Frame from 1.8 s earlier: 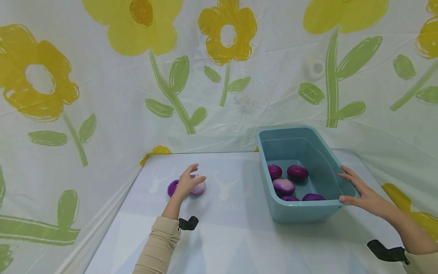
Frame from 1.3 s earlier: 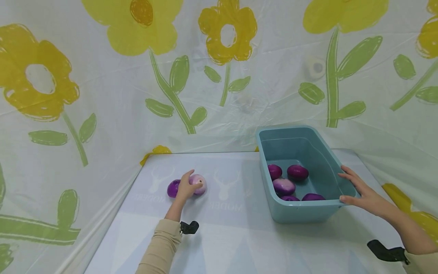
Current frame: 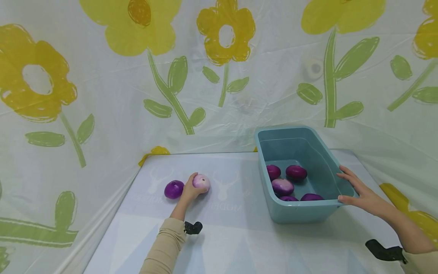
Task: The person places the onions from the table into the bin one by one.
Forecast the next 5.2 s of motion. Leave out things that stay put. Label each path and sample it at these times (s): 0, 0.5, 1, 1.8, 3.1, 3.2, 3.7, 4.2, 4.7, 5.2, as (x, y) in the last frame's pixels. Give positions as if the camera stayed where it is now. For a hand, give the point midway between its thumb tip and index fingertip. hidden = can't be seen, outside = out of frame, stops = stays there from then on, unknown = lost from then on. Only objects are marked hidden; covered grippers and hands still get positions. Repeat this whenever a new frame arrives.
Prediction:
pale purple and white onion: (201, 183) (203, 173) (210, 162) (225, 142) (272, 144) (273, 144) (293, 163) stops
left hand: (200, 181) (202, 171) (209, 159) (225, 139) (272, 140) (274, 141) (275, 145) (242, 151) (200, 169) (174, 190)

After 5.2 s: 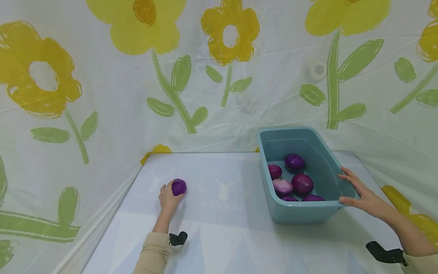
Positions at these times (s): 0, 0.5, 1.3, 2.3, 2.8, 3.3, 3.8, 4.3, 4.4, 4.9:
deep purple onion: (178, 187) (177, 187) (176, 185) (182, 174) (190, 165) (199, 152) (212, 144) (229, 136) (233, 135) (256, 134)
left hand: (176, 188) (176, 187) (174, 185) (181, 174) (188, 163) (197, 151) (211, 142) (228, 134) (232, 133) (256, 132)

